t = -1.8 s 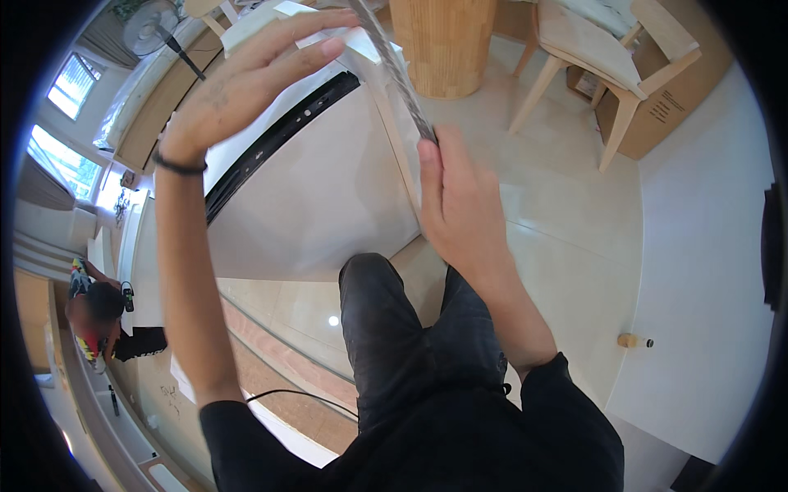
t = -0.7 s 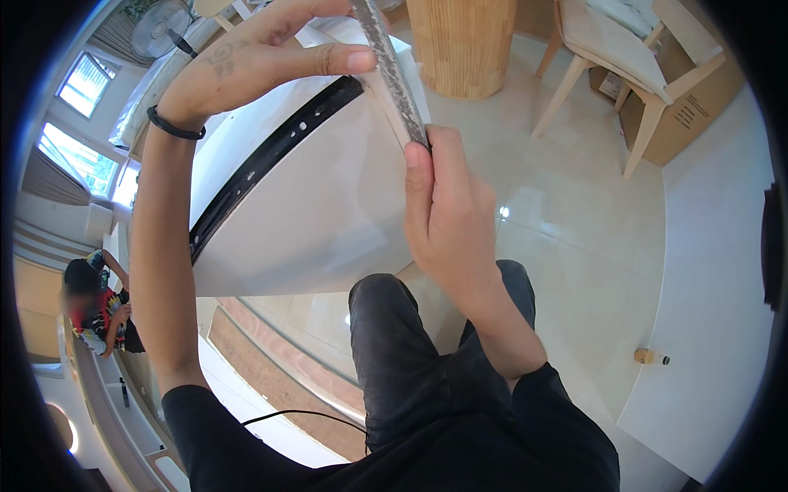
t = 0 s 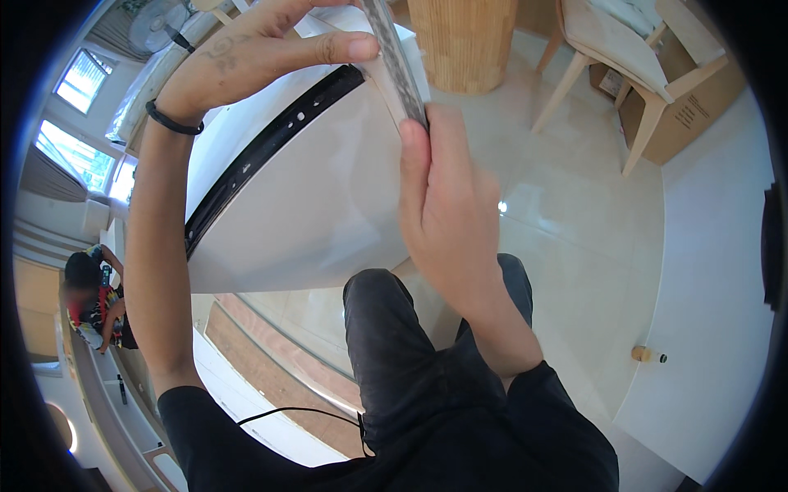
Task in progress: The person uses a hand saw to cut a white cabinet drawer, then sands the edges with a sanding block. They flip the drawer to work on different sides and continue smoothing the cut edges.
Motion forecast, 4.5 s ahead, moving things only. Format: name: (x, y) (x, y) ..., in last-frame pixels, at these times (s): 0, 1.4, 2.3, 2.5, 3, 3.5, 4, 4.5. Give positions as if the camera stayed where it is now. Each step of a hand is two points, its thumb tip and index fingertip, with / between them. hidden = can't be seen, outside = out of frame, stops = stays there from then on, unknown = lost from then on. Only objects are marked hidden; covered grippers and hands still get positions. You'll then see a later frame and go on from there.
metal hand file with black and yellow handle: (408, 89) (430, 118) (436, 117) (455, 107) (466, 125) (519, 154) (532, 71) (422, 65)
white cabinet drawer with black slide rail: (308, 175) (315, 180) (301, 189) (309, 189) (303, 191) (306, 200) (293, 200) (309, 173)
left hand: (361, 66)/(381, 33) (360, 78)/(382, 35) (379, 69)/(398, 43) (383, 64)/(398, 39) (383, 66)/(401, 38) (410, 49)/(422, 34) (430, 103)/(422, 52) (411, 93)/(417, 37)
right hand: (403, 128)/(410, 124) (425, 174)/(448, 175) (438, 170)/(450, 169) (446, 167)/(458, 159) (450, 174)/(460, 164) (496, 213)/(489, 199) (518, 138)/(501, 110) (440, 128)/(443, 114)

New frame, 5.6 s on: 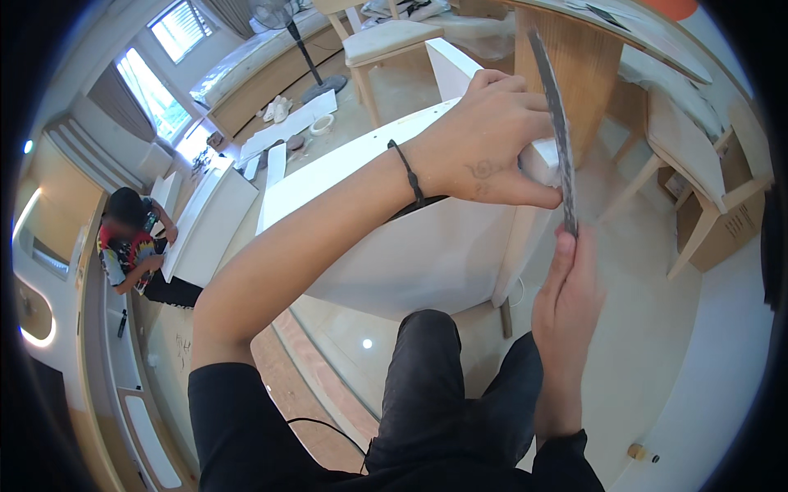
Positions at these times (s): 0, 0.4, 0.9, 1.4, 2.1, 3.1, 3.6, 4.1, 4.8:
metal hand file with black and yellow handle: (568, 184) (555, 215) (558, 194) (555, 220) (564, 148) (568, 254) (597, 270) (551, 209) (546, 196)
white cabinet drawer with black slide rail: (412, 240) (446, 223) (460, 213) (461, 217) (454, 226) (464, 233) (512, 238) (477, 228) (460, 222)
left hand: (546, 196)/(549, 146) (555, 180)/(535, 136) (563, 177)/(543, 134) (553, 181)/(536, 131) (535, 179)/(551, 130) (533, 179)/(546, 131) (556, 134)/(568, 127) (524, 103)/(528, 98) (529, 140)/(541, 115)
right hand: (556, 241)/(562, 220) (549, 260)/(559, 244) (553, 249)/(564, 235) (552, 270)/(562, 256) (556, 193)/(565, 202) (552, 290)/(556, 281) (579, 307)/(582, 284) (548, 251)/(558, 227) (530, 228)/(543, 215)

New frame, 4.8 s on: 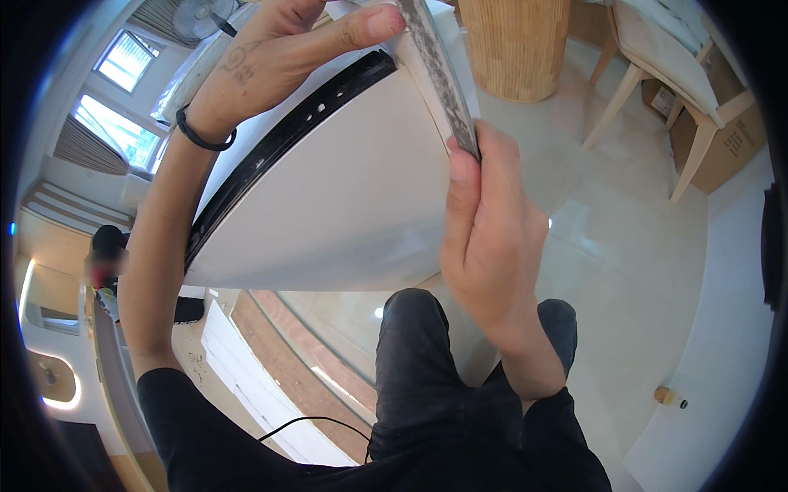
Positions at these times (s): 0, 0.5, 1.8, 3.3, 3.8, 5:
metal hand file with black and yellow handle: (456, 108) (452, 104) (467, 82) (459, 61) (398, 32) (467, 62)
white cabinet drawer with black slide rail: (335, 175) (337, 174) (345, 168) (361, 163) (280, 177) (313, 211)
left hand: (389, 36)/(421, 7) (392, 50)/(420, 13) (403, 42)/(421, 10) (396, 8)/outside outside (409, 43)/(399, 8)
right hand: (443, 158)/(459, 135) (429, 146)/(449, 125) (468, 137)/(475, 116) (502, 113)/(481, 146) (451, 80)/(443, 131) (517, 118)/(505, 176)

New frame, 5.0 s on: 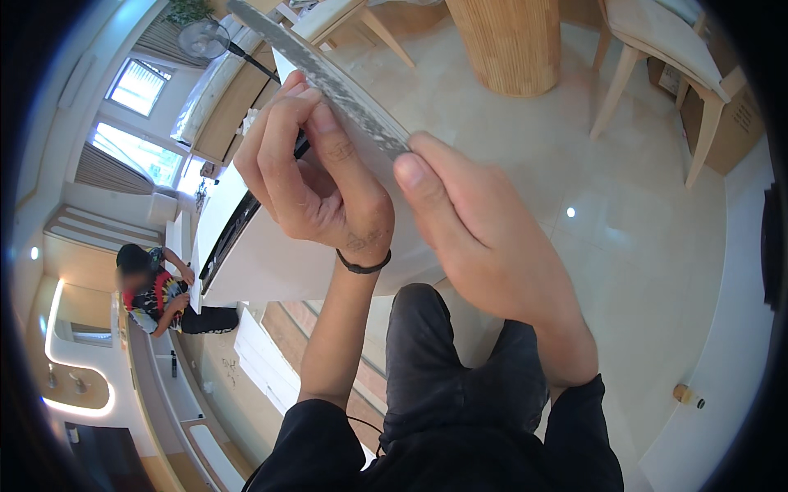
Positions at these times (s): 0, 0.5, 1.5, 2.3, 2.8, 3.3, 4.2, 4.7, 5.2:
metal hand file with black and yellow handle: (366, 119) (429, 94) (503, 297) (520, 302) (536, 294) (545, 306) (524, 309) (598, 313) (577, 335)
white cabinet drawer with black slide rail: (308, 234) (327, 205) (327, 195) (330, 196) (352, 210) stops
left hand: (317, 117)/(300, 90) (321, 118)/(304, 98) (322, 77)/(314, 84) (355, 98)/(349, 94) (343, 160)/(334, 101) (341, 141)/(340, 97) (373, 76)/(338, 55) (299, 92)/(297, 77) unknown
right hand: (408, 164)/(424, 208) (460, 139)/(453, 188) (510, 320)/(503, 340) (523, 321)/(515, 338) (538, 313)/(529, 328) (544, 323)/(532, 335) (525, 329)/(515, 337) (592, 328)/(593, 328) (570, 350)/(576, 348)

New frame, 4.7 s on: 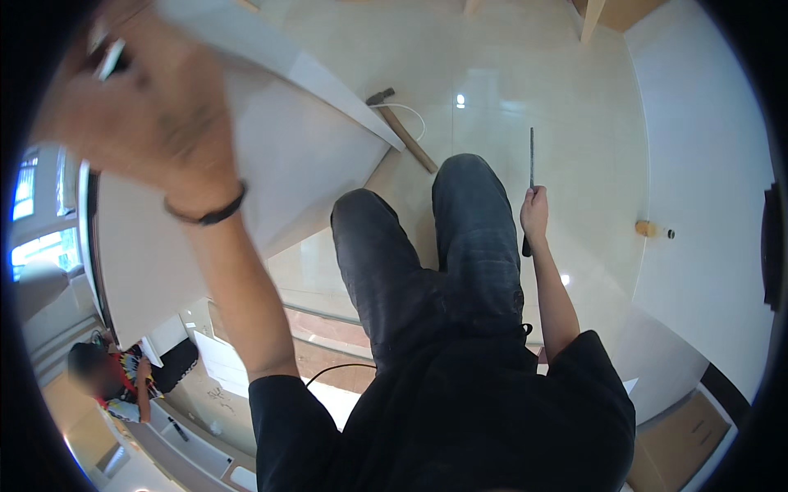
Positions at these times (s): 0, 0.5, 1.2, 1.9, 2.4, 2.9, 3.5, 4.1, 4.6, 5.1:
metal hand file with black and yellow handle: (532, 172) (517, 202) (519, 165) hidden hidden hidden hidden hidden hidden (525, 213)
white cabinet drawer with black slide rail: (252, 166) (252, 166) (252, 166) (243, 129) (234, 141) (181, 195) (165, 237) (163, 217) (253, 138) (258, 206)
right hand: (532, 188)/(533, 188) (516, 218)/(521, 214) (520, 180)/(527, 172) (335, 49)/(364, 9) (347, 46)/(376, 15) unknown

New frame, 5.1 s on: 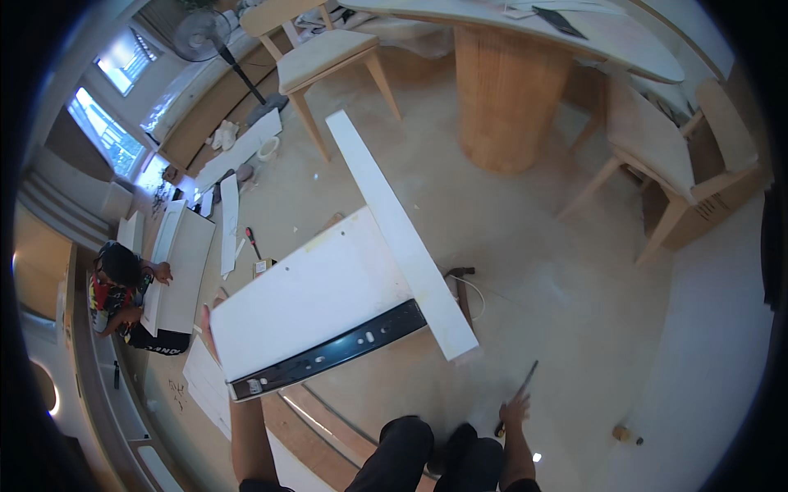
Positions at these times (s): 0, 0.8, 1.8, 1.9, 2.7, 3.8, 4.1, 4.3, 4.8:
white cabinet drawer with black slide rail: (339, 314) (322, 307) (169, 429) (172, 430) (191, 437) (208, 442) stops
yellow and black utility knife: outside (483, 8) (203, 301) (205, 300) (214, 291) (215, 293) (218, 291) (218, 295) (213, 306)
left hand: (202, 308)/(228, 300) (256, 350)/(254, 340) (276, 355)/(258, 338) (279, 354)/(260, 338) (276, 346)/(263, 331) (280, 338)/(267, 325) stops
right hand: (502, 405)/(525, 386) (488, 17)/(495, 10) (226, 293)/(224, 283) (228, 293)/(226, 284) (233, 278)/(234, 272) (234, 280)/(236, 274) (236, 277)/(237, 268) (233, 281)/(236, 271) (230, 289)/(234, 282)

